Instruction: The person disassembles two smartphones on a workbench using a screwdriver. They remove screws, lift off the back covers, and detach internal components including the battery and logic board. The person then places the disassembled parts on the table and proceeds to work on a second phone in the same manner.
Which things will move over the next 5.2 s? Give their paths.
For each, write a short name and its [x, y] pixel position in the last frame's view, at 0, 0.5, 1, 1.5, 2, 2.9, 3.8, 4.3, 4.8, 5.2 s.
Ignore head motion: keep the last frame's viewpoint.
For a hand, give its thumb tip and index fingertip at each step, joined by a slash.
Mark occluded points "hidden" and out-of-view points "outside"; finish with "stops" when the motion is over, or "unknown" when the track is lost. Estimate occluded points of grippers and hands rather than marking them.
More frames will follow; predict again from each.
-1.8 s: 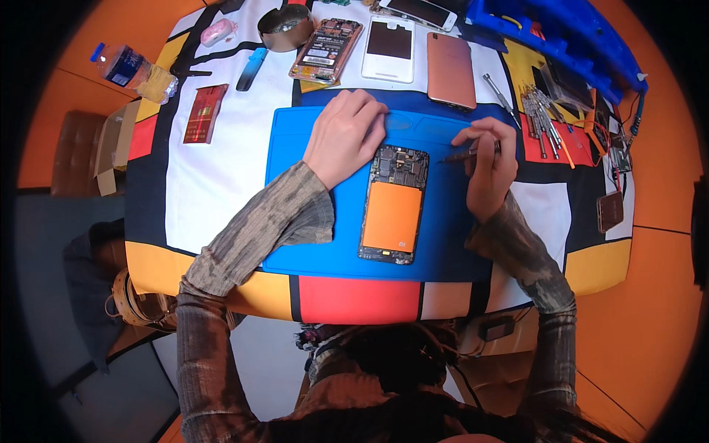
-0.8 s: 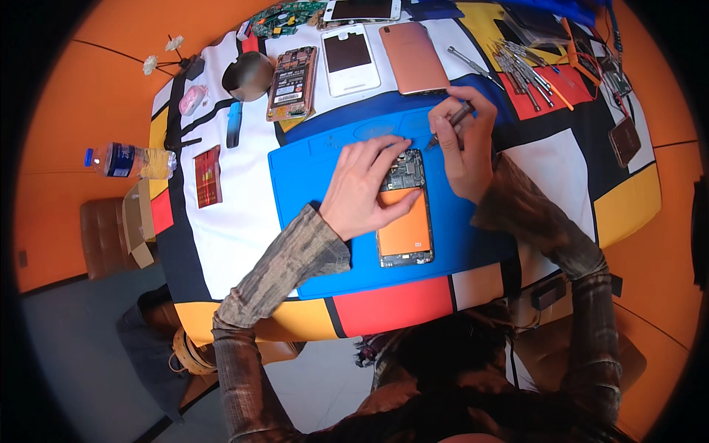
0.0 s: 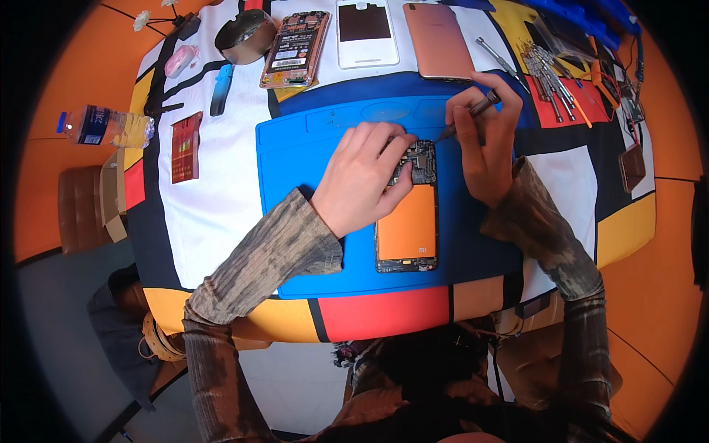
right hand: [459, 111]/[473, 78] [451, 116]/[469, 84] [440, 127]/[459, 99] [446, 114]/[472, 82] [445, 113]/[467, 82] [447, 125]/[466, 101] [453, 127]/[478, 100] [455, 127]/[480, 100] [459, 127]/[484, 98] [457, 121]/[483, 90]

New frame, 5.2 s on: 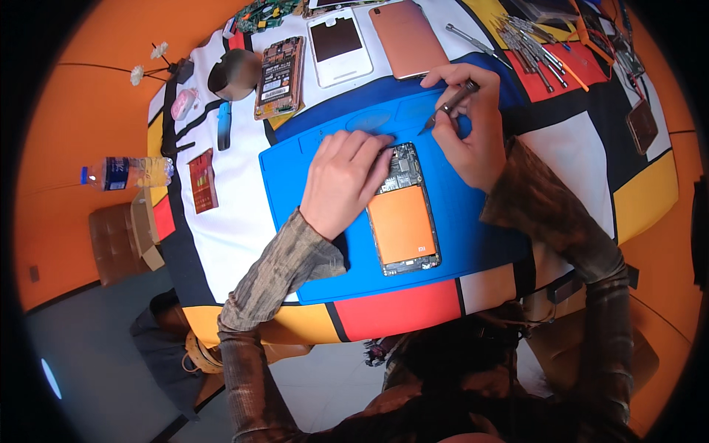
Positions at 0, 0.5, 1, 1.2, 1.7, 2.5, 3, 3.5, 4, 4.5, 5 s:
metal precision screwdriver: [450, 104] [451, 94] [453, 88] [454, 85] [445, 102] [441, 116] [433, 122] [437, 120] [439, 120] [452, 112] [453, 98]
left hand: [389, 159]/[386, 147] [394, 142]/[393, 134] [393, 143]/[387, 137] [397, 147]/[391, 135] [393, 133]/[394, 125] [384, 169]/[405, 150] [387, 166]/[406, 148] [390, 165]/[409, 147] [391, 166]/[409, 147] [397, 156]/[402, 145] [398, 139]/[399, 135]
right hand: [436, 115]/[449, 80] [437, 102]/[450, 68] [438, 93]/[453, 60] [438, 92]/[452, 58] [434, 110]/[441, 73] [428, 125]/[436, 91] [423, 125]/[426, 100] [428, 124]/[436, 101] [432, 123]/[438, 101] [444, 114]/[459, 92] [446, 95]/[465, 75]

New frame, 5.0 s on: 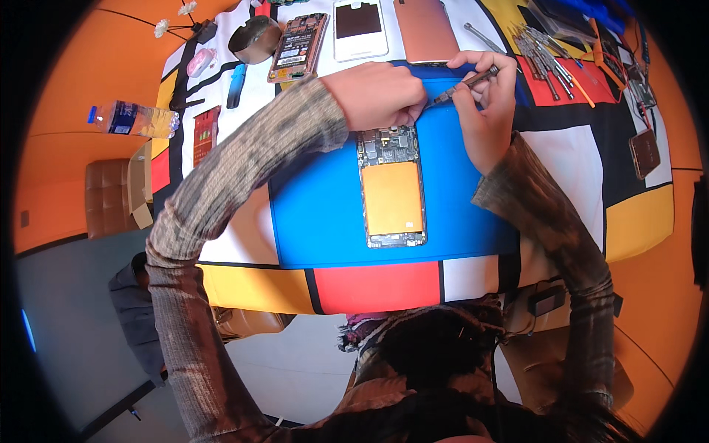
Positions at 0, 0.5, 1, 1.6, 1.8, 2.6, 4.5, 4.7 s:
metal precision screwdriver: [461, 87] [467, 80] [471, 78] [465, 78] [465, 78] [467, 75] [450, 89] [442, 98]
left hand: [402, 120]/[405, 116] [407, 122]/[406, 114] [411, 120]/[407, 110] [403, 119]/[401, 114] [403, 118]/[402, 116] [411, 118]/[408, 110] [392, 107]/[391, 101] [388, 132]/[390, 118]
right hand: [455, 84]/[475, 68] [461, 75]/[482, 58] [462, 70]/[483, 57] [462, 70]/[478, 56] [462, 69]/[477, 55] [459, 71]/[475, 56] [442, 84]/[451, 65] [435, 95]/[439, 73]

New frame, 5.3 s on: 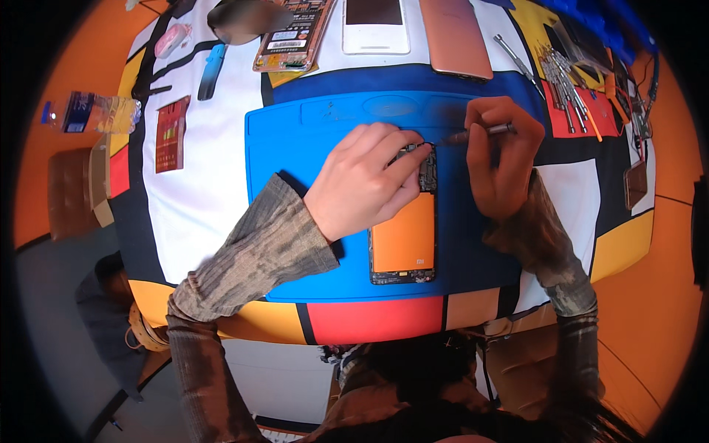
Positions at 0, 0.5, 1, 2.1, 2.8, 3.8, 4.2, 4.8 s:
metal precision screwdriver: [476, 134] [471, 136] [475, 131] [484, 128] [501, 118] [495, 103] stops
left hand: [406, 170]/[426, 149] [409, 175]/[428, 151] [408, 175]/[429, 149] [409, 172]/[426, 149] [415, 171]/[411, 162] [415, 132]/[417, 128] [417, 135]/[412, 129] [409, 135]/[410, 124]
right hand: [463, 124]/[484, 105] [463, 128]/[481, 115] [465, 129]/[491, 114] [471, 127]/[498, 109] [486, 109]/[517, 100] [487, 95]/[513, 82] stops

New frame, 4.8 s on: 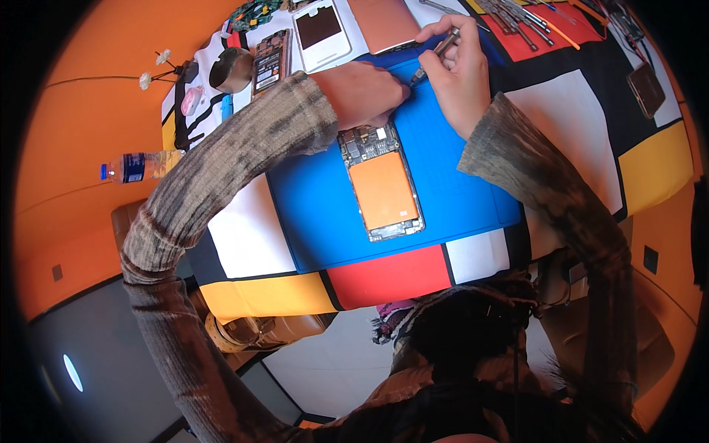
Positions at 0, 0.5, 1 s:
metal precision screwdriver: [435, 56] [407, 78] [411, 83]
left hand: [378, 114]/[375, 105] [369, 133]/[373, 120] [372, 145]/[382, 125]
right hand: [424, 54]/[435, 30] [398, 80]/[400, 55] [409, 82]/[408, 55]

